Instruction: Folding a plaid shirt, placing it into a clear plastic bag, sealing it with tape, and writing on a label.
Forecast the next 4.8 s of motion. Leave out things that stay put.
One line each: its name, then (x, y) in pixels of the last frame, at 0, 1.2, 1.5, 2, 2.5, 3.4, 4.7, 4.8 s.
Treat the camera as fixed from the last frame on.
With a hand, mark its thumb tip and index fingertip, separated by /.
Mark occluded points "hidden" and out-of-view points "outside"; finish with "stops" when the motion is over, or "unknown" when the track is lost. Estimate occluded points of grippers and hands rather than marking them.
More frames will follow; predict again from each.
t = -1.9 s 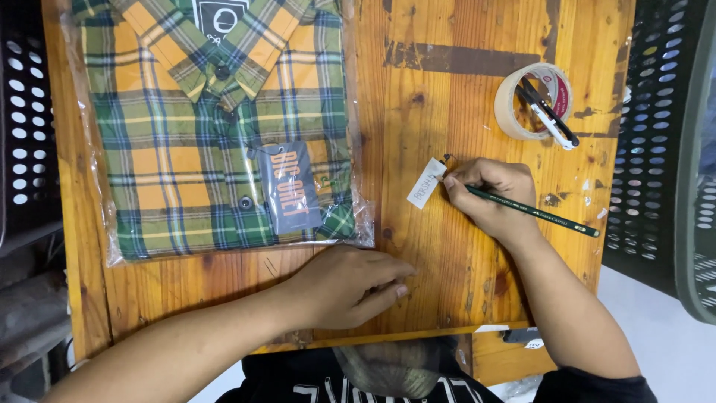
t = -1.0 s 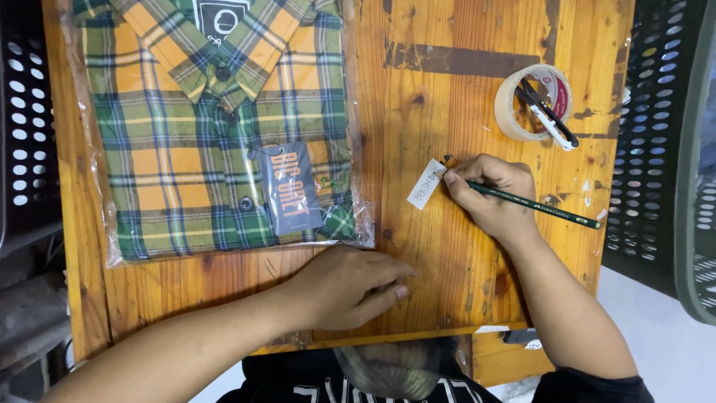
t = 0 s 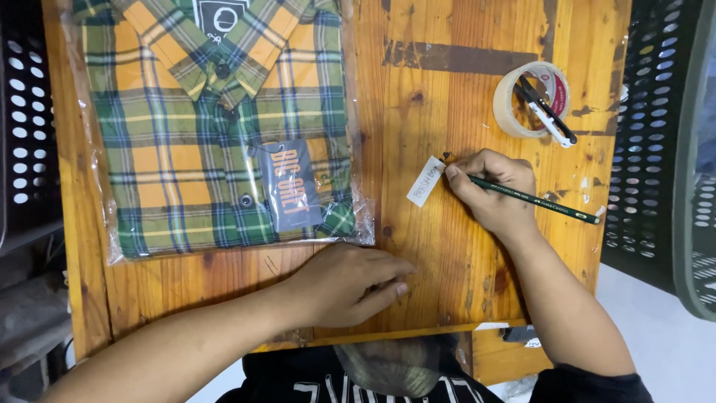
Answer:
plaid shirt in clear plastic bag: (218, 115) (218, 115) (218, 115) (218, 115) (218, 115) (231, 129) (242, 144) (240, 143)
green pencil: (521, 196) (523, 194) (530, 193) (493, 212) (491, 209) (467, 255) (396, 266) (383, 273)
white handwritten label: (425, 181) (425, 181) (425, 181) (426, 182) (423, 187) (424, 211) (318, 243) (316, 244)
left hand: (403, 288)/(415, 274) (405, 287)/(416, 274) (403, 288)/(415, 276) (402, 288)/(418, 272) (399, 285)/(409, 270) (189, 287)/(124, 246) (305, 268)/(299, 245) (302, 263)/(294, 242)
right hand: (449, 168)/(461, 183) (451, 166)/(463, 182) (464, 163)/(469, 175) (447, 163)/(439, 149) (430, 167)/(432, 153) (452, 197)/(458, 224) (332, 235)/(362, 230) (327, 236)/(353, 236)

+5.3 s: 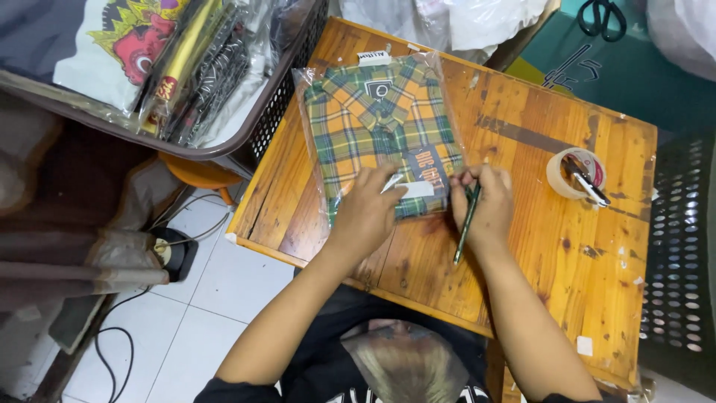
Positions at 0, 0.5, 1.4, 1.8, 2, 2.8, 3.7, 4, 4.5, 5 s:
plaid shirt in clear plastic bag: (380, 137) (380, 135) (383, 139) (392, 152) (399, 159) (428, 236) (371, 183) (311, 178) (312, 168) (290, 90)
green pencil: (468, 218) (467, 242) (472, 207) (502, 193) (538, 203) (548, 311) (496, 188) (415, 142) (401, 118) (391, 22)
white handwritten label: (415, 190) (414, 193) (408, 191) (424, 195) (435, 196) (506, 254) (438, 159) (358, 130) (345, 112) (335, 13)
left hand: (389, 199)/(404, 189) (404, 230)/(397, 192) (313, 209)/(305, 194) (323, 205)/(323, 203) (347, 221)/(345, 208) (406, 365)/(422, 325) (264, 160)/(261, 134) (183, 186)/(183, 171) (175, 179)/(192, 178) (178, 123)/(162, 117)
right hand: (451, 184)/(462, 188) (431, 209)/(447, 203) (461, 190)/(485, 191) (474, 189)/(496, 185) (500, 185)/(514, 190) (514, 274)/(544, 281) (451, 160)/(468, 159) (373, 130)/(392, 123) (356, 111)/(378, 101) (353, 23)/outside

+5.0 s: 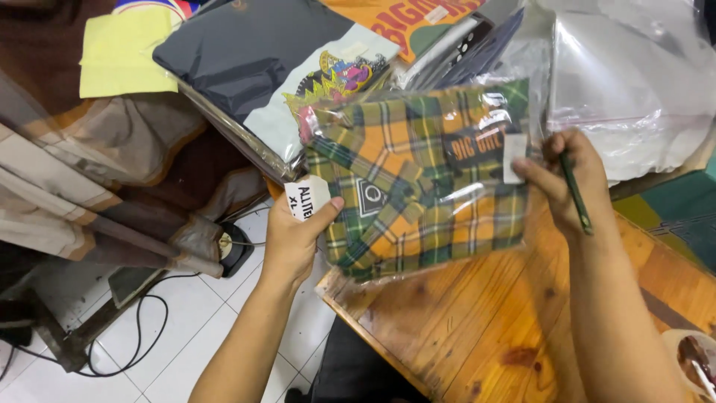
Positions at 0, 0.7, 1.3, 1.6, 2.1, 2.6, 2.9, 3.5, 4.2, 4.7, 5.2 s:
plaid shirt in clear plastic bag: (423, 181) (396, 61) (390, 124) (403, 168) (468, 306) (472, 296) (472, 252) (473, 251) (476, 253) (475, 251) (476, 257)
green pencil: (574, 190) (550, 1) (473, 71) (555, 142) outside outside outside outside stops
left hand: (338, 201)/(324, 190) (332, 158)/(314, 123) (343, 198)/(346, 152) (357, 225)/(346, 189) (384, 372)/(434, 325) (453, 384)/(482, 343) (430, 277)/(502, 266) (443, 391)/(449, 377) (429, 363)/(430, 363) (421, 350)/(403, 333) (443, 381)/(432, 368)
right hand: (522, 163)/(559, 154) (467, 17)/outside (435, 87)/(451, 42) (502, 91)/(508, 82) (583, 393)/(567, 366) outside outside (588, 349)/(581, 340) (594, 351)/(587, 349) (583, 339)/(581, 334) (573, 333)/(578, 329)

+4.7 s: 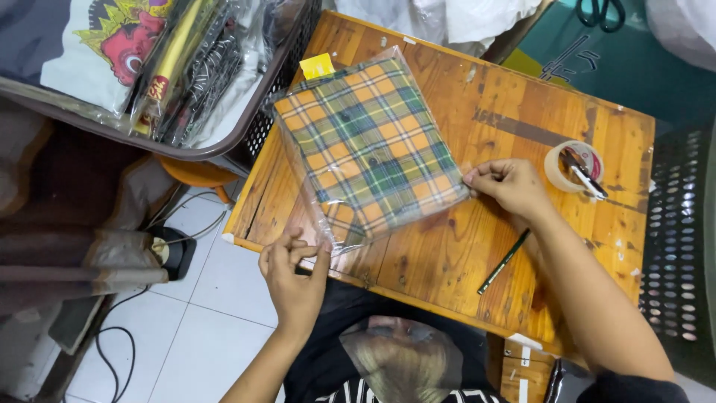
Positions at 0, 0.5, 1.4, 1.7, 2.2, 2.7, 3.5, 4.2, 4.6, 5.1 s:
plaid shirt in clear plastic bag: (369, 146) (369, 149) (378, 146) (376, 159) stops
roll of masking tape: (573, 167) (573, 167) (573, 167) (573, 167) (573, 167) (558, 198) (449, 313) (442, 309) (437, 329) (434, 321)
black and white thread snips: (584, 176) (584, 176) (584, 176) (584, 176) (584, 176) (570, 210) (481, 370) (514, 396) (614, 360) (506, 364)
left hand: (329, 247)/(306, 239) (335, 258)/(318, 249) (437, 264)/(423, 233) (456, 296)/(448, 276) (498, 331)/(498, 311) (483, 354)/(484, 342) (449, 377)/(456, 314) (438, 352)/(452, 367) (432, 369)/(454, 367) (441, 368)/(457, 376)
right hand: (470, 181)/(469, 178) (467, 182)/(470, 178) (664, 327)/(651, 332) (623, 368)/(626, 365) (593, 216)/(610, 193) (587, 227)/(594, 207) (478, 343)/(478, 336) (477, 351)/(485, 347) (598, 327)/(584, 327) (469, 348)/(473, 340)

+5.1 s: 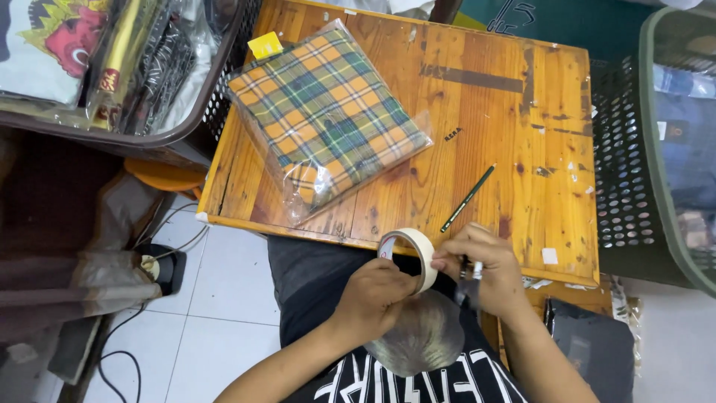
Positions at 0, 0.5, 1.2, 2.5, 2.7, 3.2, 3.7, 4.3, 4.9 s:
roll of masking tape: (406, 261) (414, 268) (393, 315) (394, 323) stops
black and white thread snips: (470, 278) (466, 254) (439, 269) (410, 296) (407, 298) (402, 298) (402, 300) (410, 303) (407, 303)
left hand: (409, 287)/(424, 291) (426, 315)/(422, 295) (398, 277)/(404, 276) (401, 285)/(404, 268) (401, 285)/(402, 270) (397, 286)/(397, 270) (397, 289)/(394, 272) (402, 295)/(397, 282) (403, 299)/(396, 283)
right hand: (431, 264)/(433, 256) (442, 245)/(443, 253) (460, 269)/(434, 259) (421, 295)/(410, 287) (418, 296)/(409, 291) (415, 300)/(406, 292) (416, 302)/(406, 298) (427, 305)/(414, 295) (425, 305)/(415, 300)

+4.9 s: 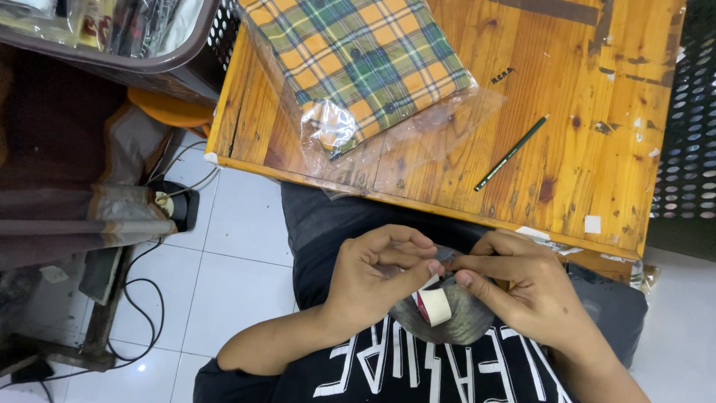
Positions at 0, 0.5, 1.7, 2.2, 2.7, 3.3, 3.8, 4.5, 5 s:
plaid shirt in clear plastic bag: (357, 53) (357, 53) (357, 53) (357, 53) (357, 53) (357, 53) (357, 53) (348, 40) (342, 44)
roll of masking tape: (432, 305) (434, 306) (606, 148) (603, 151) (604, 142) stops
black and white thread snips: (446, 275) (445, 280) (581, 161) (614, 155) (599, 141) (615, 158) stops
small piece of masking tape: hidden (432, 280) (404, 224) (411, 221) (408, 224) (430, 230) (470, 214) (494, 9) (480, 21)
left hand: (438, 267)/(431, 248) (438, 267)/(435, 236) (403, 213)/(403, 205) (412, 218)/(412, 211) (408, 209)/(407, 202) (433, 228)/(435, 217) (421, 219)/(426, 212) (318, 181)/(316, 174) (301, 169)/(293, 166)
right hand: (459, 274)/(447, 266) (454, 278)/(441, 268) (566, 174)/(597, 160) (622, 162)/(631, 144) (605, 152)/(612, 137) (431, 240)/(427, 240) (467, 203)/(470, 208) (472, 104)/(508, 6) (460, 101)/(491, 15)

